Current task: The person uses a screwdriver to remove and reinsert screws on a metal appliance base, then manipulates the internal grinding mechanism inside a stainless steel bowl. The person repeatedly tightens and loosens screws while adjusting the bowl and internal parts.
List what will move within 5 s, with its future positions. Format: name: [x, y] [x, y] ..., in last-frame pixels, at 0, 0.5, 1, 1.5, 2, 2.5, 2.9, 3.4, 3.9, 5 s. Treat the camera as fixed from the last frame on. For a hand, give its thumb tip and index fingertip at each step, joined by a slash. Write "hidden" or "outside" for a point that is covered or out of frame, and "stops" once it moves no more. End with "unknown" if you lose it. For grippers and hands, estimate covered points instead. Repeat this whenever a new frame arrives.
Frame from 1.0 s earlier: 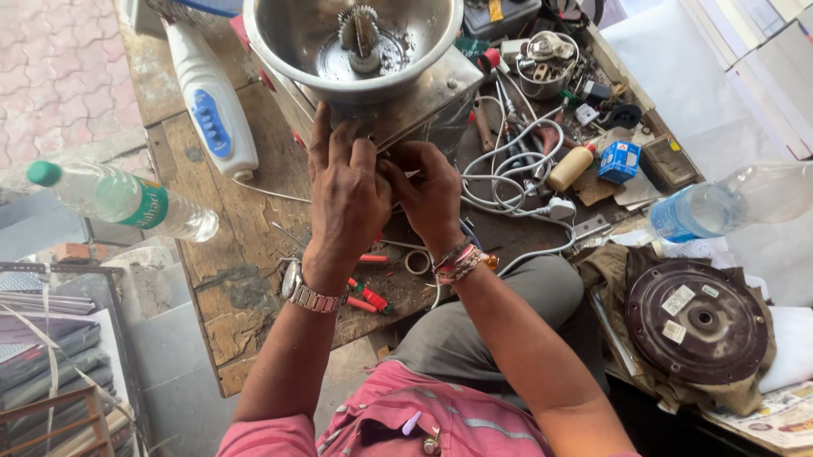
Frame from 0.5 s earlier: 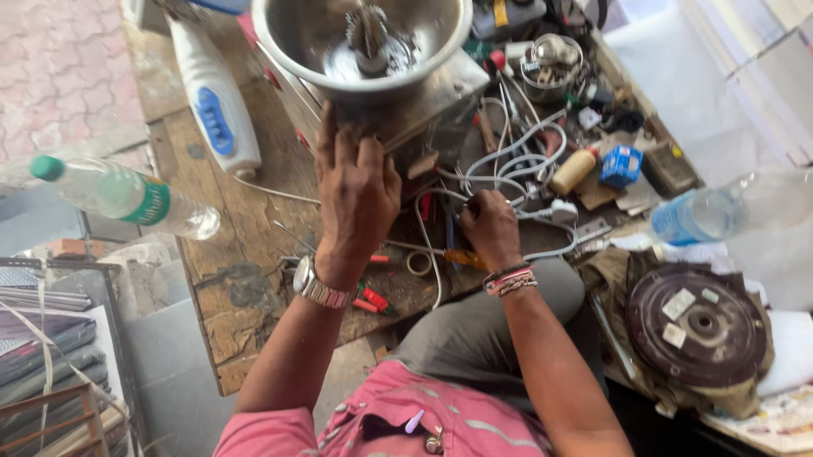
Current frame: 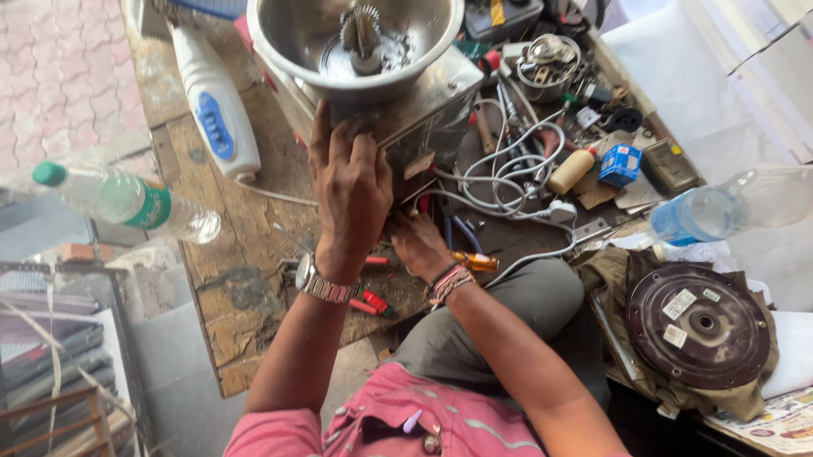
small green-handled screwdriver: hidden hidden [451, 229] [412, 188] [402, 180] [385, 169] [390, 168] [392, 159] [535, 193] [523, 207]
left hand: [375, 151]/[370, 145] [376, 150]/[368, 148] [373, 155]/[369, 148] [372, 165]/[368, 159] [374, 166]/[368, 158] [382, 167]/[369, 157] [386, 163]/[372, 152] [373, 141]/[373, 141] [371, 151]/[370, 148] [375, 148]/[372, 141]
right hand: [396, 233]/[383, 225] [418, 230]/[421, 223] [466, 197]/[464, 190] [409, 195]/[409, 167] [398, 182]/[405, 157] [413, 180]/[398, 156] [411, 180]/[399, 159] [416, 172]/[404, 148] [525, 190]/[533, 178] [400, 167]/[400, 154]

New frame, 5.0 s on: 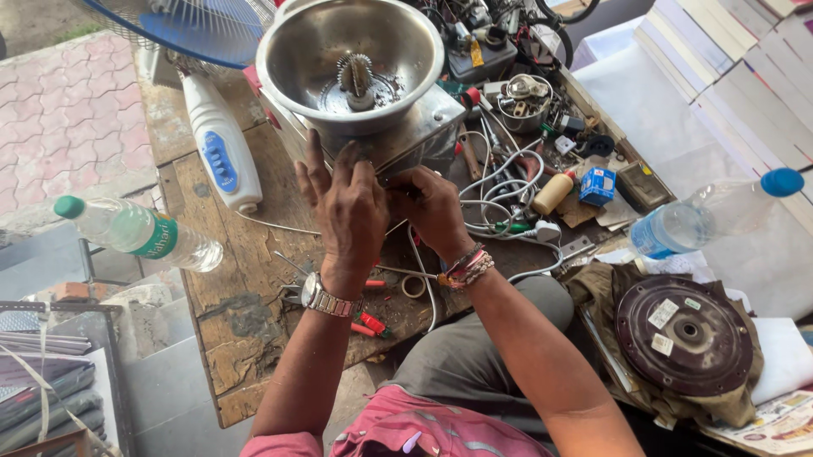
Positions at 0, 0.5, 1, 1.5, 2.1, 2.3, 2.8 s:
right hand: [393, 193]/[393, 181] [393, 180]/[393, 173] [388, 186]/[387, 171] [386, 183]/[390, 169] [386, 183]/[389, 171] [387, 178]/[388, 173] [405, 220]/[408, 202]

